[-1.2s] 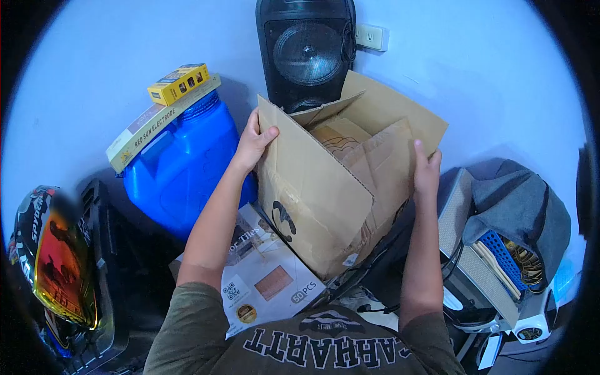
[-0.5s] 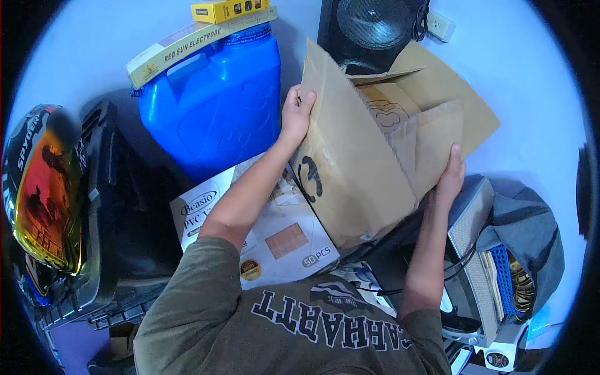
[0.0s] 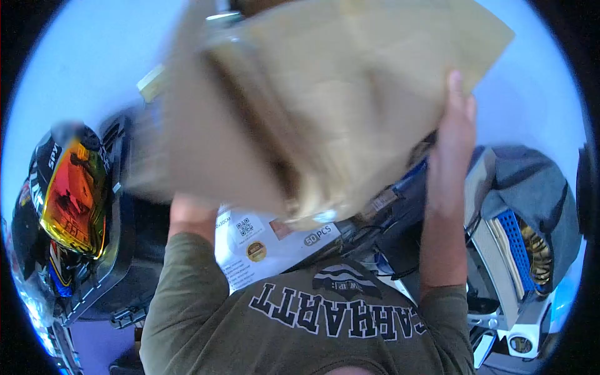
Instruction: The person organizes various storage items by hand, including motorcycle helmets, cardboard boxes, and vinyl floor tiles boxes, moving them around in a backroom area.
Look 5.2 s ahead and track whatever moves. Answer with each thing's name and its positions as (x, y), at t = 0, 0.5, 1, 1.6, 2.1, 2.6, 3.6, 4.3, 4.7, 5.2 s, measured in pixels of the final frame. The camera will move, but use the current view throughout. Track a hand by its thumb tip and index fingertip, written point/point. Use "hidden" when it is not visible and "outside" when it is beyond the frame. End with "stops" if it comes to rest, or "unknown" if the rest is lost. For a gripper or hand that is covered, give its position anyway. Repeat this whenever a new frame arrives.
large open brown cardboard box: (305, 108) (238, 202) (234, 195) (200, 226) (179, 251) (188, 248) (185, 254) (157, 292) (178, 255) (193, 246)
left hand: (228, 80)/(241, 78) (181, 283)/(198, 260) (118, 288)/(125, 245) (164, 291)/(109, 251) (143, 268)/(75, 246) (160, 279)/(115, 253) (186, 300)/(131, 281) (188, 323)/(101, 288) (177, 286)/(107, 231) (70, 292)/(52, 210)
right hand: (453, 76)/(446, 81) (315, 247)/(351, 181) (358, 247)/(370, 152) (426, 162)/(431, 92) (287, 164)/(330, 85) (190, 216)/(210, 159) (161, 196)/(150, 169) (409, 148)/(428, 81) (246, 276)/(208, 161) (296, 43)/(264, 36)

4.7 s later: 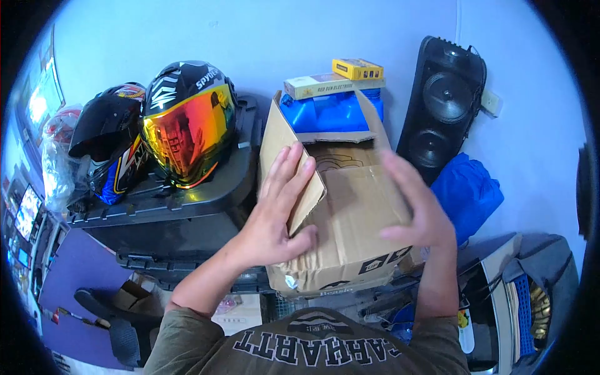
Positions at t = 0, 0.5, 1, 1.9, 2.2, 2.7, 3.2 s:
large open brown cardboard box: (339, 202) (360, 198) (343, 198) (336, 225) (316, 228) (326, 215) (331, 210)
left hand: (309, 229)/(304, 155) (247, 167)/(244, 108) (340, 141)/(335, 106) (282, 139)/(265, 106) (229, 239)/(242, 186) (288, 289)/(262, 228) (323, 301)/(289, 240)
right hand: (380, 232)/(388, 156) (439, 120)/(415, 104) (352, 178)/(329, 131) (396, 137)/(382, 115) (464, 192)/(443, 170) (414, 247)/(418, 230) (443, 247)/(441, 231)

